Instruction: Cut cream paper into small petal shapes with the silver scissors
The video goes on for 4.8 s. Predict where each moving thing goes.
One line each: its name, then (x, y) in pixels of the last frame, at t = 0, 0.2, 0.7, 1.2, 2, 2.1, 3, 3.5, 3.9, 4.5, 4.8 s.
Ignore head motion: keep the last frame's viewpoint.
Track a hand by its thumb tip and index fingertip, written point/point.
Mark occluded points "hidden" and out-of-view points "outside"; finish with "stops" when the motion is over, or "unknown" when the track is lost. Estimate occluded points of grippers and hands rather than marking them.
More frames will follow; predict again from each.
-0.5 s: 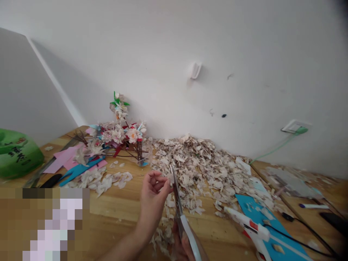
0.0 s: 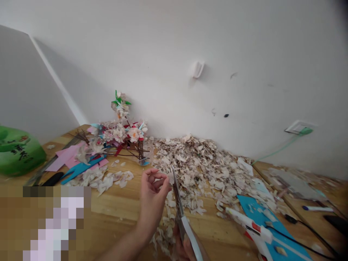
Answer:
silver scissors: (181, 213) (181, 213) (180, 213) (180, 214) hidden hidden (189, 205) (197, 200) (195, 202) (193, 205) (191, 205)
cream paper petal: (171, 178) (169, 177) (169, 176) (167, 175) (166, 175) (166, 175) (166, 183) (171, 194) (155, 204) (121, 191) (121, 191)
left hand: (170, 177)/(157, 173) (168, 176)/(157, 172) (167, 174)/(158, 173) (167, 174)/(159, 172) (166, 172)/(158, 166) (166, 172)/(158, 166) (169, 179)/(162, 166) (169, 193)/(167, 173) (155, 202)/(152, 180) (115, 221)/(120, 202) outside/(45, 246)

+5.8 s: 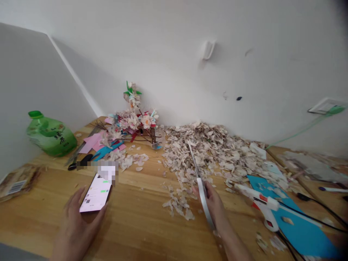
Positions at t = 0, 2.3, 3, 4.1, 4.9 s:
silver scissors: (199, 178) (233, 180) (214, 182) (215, 182) (210, 182)
left hand: (104, 202)/(86, 186) (199, 211)/(201, 192) (176, 195)/(175, 171) (185, 194)/(195, 172) (187, 183)/(183, 169)
right hand: (192, 188)/(196, 189) (223, 187)/(226, 190) (213, 193)/(213, 189) (214, 192)/(213, 189) (207, 193)/(208, 189)

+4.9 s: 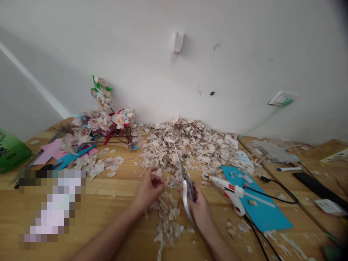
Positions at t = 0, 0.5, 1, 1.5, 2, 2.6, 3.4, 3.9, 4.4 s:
cream paper scrap: (159, 173) (170, 190) (171, 190) (162, 183) (170, 191) (171, 193) (171, 190) (170, 190) (173, 193)
left hand: (163, 184)/(159, 170) (169, 187)/(162, 179) (169, 188)/(159, 178) (163, 185)/(158, 173) (168, 192)/(165, 177) (164, 195)/(168, 180) (171, 191)/(166, 183) (160, 196)/(168, 183) (168, 196)/(172, 182)
right hand: (181, 191)/(183, 186) (173, 194)/(179, 187) (176, 191)/(182, 186) (176, 190)/(182, 185) (170, 193)/(178, 186) (174, 191)/(182, 187) (172, 191)/(179, 188) (172, 193)/(180, 188) (177, 189)/(180, 188)

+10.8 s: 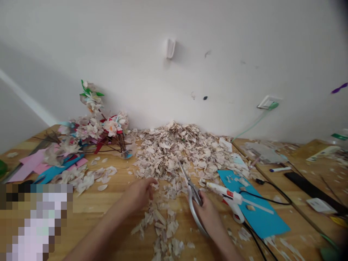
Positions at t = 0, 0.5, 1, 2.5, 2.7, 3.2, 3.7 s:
silver scissors: (191, 188) (193, 187) (194, 184) (190, 177) (192, 177) (196, 179) (191, 184)
cream paper piece: hidden hidden hidden hidden hidden (183, 193) (176, 187)
left hand: (146, 192)/(158, 185) (156, 203)/(172, 191) (161, 202)/(175, 185) (165, 199)/(180, 186) (169, 205)/(187, 189) (179, 195)/(179, 181) (177, 189)/(170, 177)
right hand: (191, 196)/(192, 197) (194, 195)/(194, 193) (194, 195)/(194, 193) (191, 187)/(194, 185) (190, 188)/(193, 186) (187, 191)/(192, 188) (177, 197)/(183, 190)

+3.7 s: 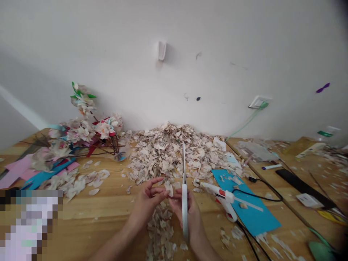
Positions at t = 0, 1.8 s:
cream paper piece: (169, 188) (142, 166)
left hand: (169, 191)/(163, 179) (138, 165)/(131, 157)

